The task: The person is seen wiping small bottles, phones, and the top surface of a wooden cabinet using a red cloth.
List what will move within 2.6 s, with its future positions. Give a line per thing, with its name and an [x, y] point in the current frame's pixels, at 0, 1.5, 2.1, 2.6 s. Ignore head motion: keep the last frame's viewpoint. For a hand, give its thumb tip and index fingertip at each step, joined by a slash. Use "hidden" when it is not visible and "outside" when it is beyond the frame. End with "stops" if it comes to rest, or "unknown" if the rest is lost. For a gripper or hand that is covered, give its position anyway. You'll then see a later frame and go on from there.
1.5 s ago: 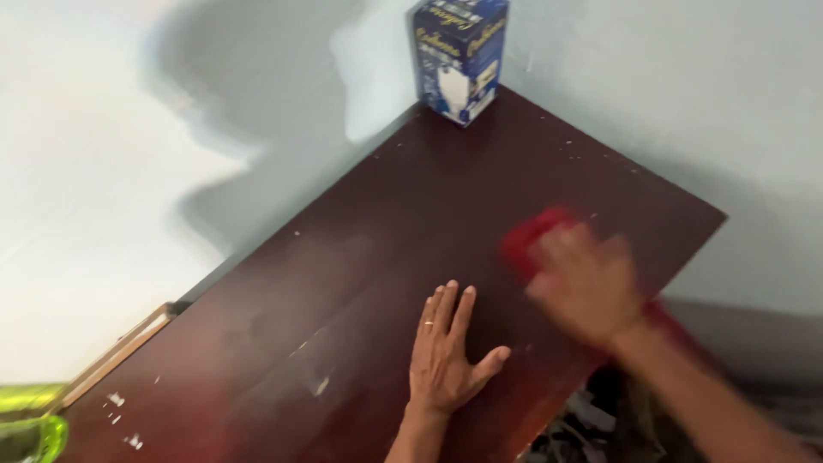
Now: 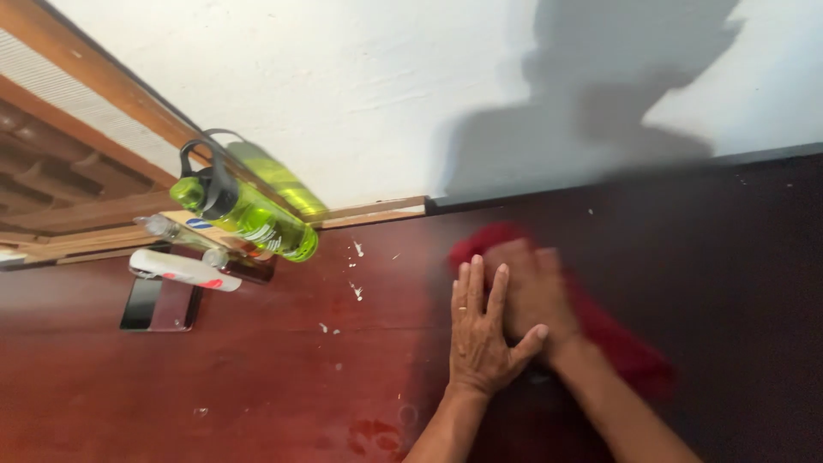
red cloth: [556, 302] [500, 330] outside outside
left hand: [546, 328]/[499, 266] [424, 394]/[404, 337] outside/[421, 404] outside/[363, 457]
right hand: [496, 294]/[495, 258] [467, 338]/[463, 298] [472, 424]/[496, 381] [405, 462]/[427, 412]

